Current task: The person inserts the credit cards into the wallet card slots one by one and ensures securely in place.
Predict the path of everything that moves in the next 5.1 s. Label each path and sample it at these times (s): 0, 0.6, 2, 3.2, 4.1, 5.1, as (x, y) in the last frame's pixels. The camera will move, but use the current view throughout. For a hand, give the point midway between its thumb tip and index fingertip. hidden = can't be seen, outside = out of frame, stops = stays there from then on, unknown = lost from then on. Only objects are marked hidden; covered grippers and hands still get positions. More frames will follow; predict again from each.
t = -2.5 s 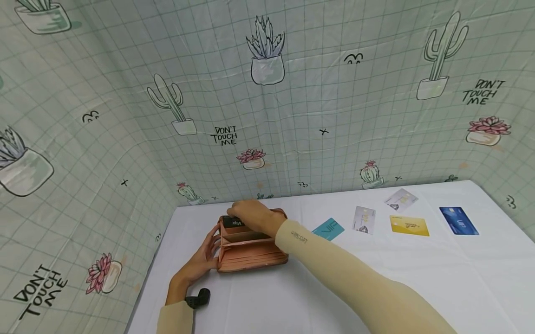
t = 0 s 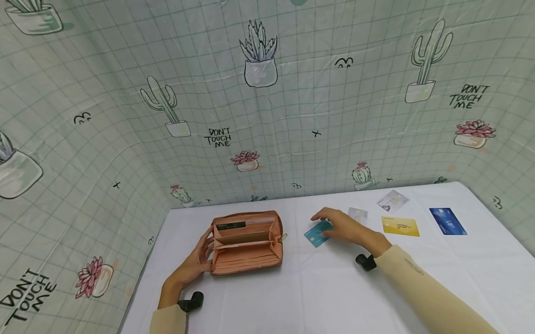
teal card: (318, 233) (320, 234) (318, 230) (256, 211) (258, 215) (256, 219)
right hand: (317, 225) (320, 232) (315, 221) (261, 205) (261, 210) (258, 215)

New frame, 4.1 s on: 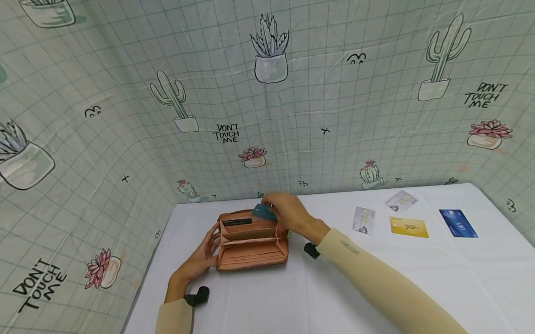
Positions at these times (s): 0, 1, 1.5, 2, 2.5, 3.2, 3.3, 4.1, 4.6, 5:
pink zip wallet: (252, 240) (252, 240) (252, 241) (253, 241) (252, 241) (252, 241) (252, 241) (253, 240) (254, 236) (260, 230)
left hand: (224, 241) (225, 241) (225, 240) (225, 240) (225, 240) (225, 241) (225, 241) (226, 240) (227, 239) (236, 236)
right hand: (268, 207) (264, 212) (262, 215) (262, 217) (264, 221) (268, 224) (270, 225) (299, 227) (307, 234) (301, 237)

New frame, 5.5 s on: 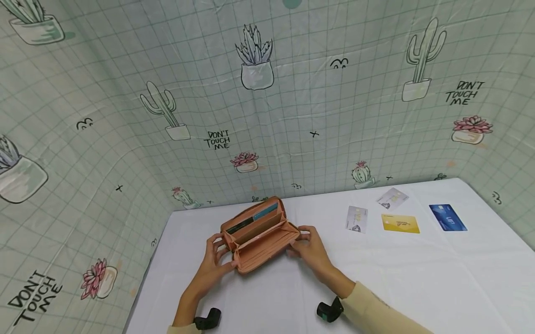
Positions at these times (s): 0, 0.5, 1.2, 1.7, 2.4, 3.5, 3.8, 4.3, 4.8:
pink zip wallet: (259, 235) (263, 243) (264, 243) (268, 244) (276, 246) (273, 244) stops
black VIP card: (240, 225) (242, 239) (243, 244) (248, 247) (260, 255) (258, 257) (260, 256) (264, 259) (267, 261)
teal card: (265, 212) (260, 218) (257, 220) (256, 223) (257, 229) (251, 232) (253, 230) (252, 237) (248, 243)
left hand: (234, 245) (232, 240) (240, 235) (243, 239) (252, 239) (247, 235) (249, 234) (247, 235) (238, 234)
right hand: (297, 233) (297, 227) (297, 219) (297, 231) (299, 233) (297, 230) (303, 243) (304, 245) (301, 234)

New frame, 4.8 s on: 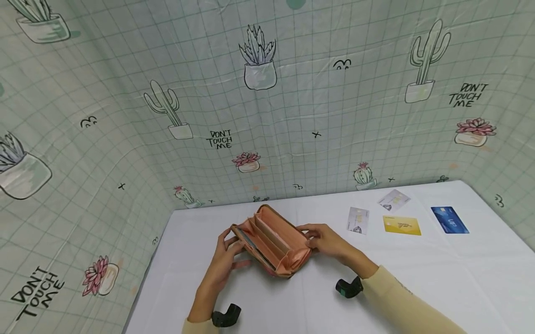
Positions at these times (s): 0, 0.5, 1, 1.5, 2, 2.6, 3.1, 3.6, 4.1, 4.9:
black VIP card: (267, 261) hidden hidden hidden hidden hidden (279, 257) (279, 258) (280, 261) (280, 264)
teal card: (249, 242) hidden hidden hidden hidden hidden (250, 260) (249, 261) (249, 265) (249, 268)
left hand: (239, 233) (239, 229) (240, 234) (233, 239) (234, 235) (235, 241) (234, 243) (234, 244) stops
right hand: (302, 235) (300, 230) (301, 229) (296, 222) (293, 217) (291, 215) (290, 213) (290, 213) (298, 214) (335, 210)

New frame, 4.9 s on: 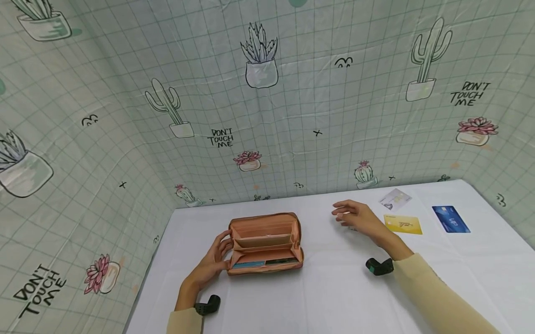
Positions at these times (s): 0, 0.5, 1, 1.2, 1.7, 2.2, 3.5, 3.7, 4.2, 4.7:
silver VIP card: (359, 219) (359, 219) (359, 219) (359, 219) (358, 220) (355, 219) (279, 206) (269, 210) (258, 213) (255, 215)
right hand: (336, 209) (361, 208) (367, 213) (365, 214) (360, 217) (358, 218) (286, 196) (275, 200) (261, 204) (257, 207)

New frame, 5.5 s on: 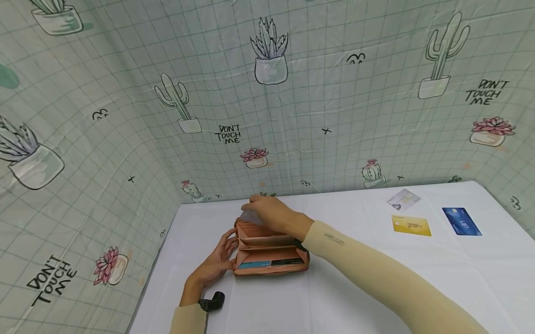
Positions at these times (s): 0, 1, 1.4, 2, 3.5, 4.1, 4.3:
right hand: (252, 211) (248, 215) (246, 218) (252, 218) (254, 224) (254, 229) (253, 230)

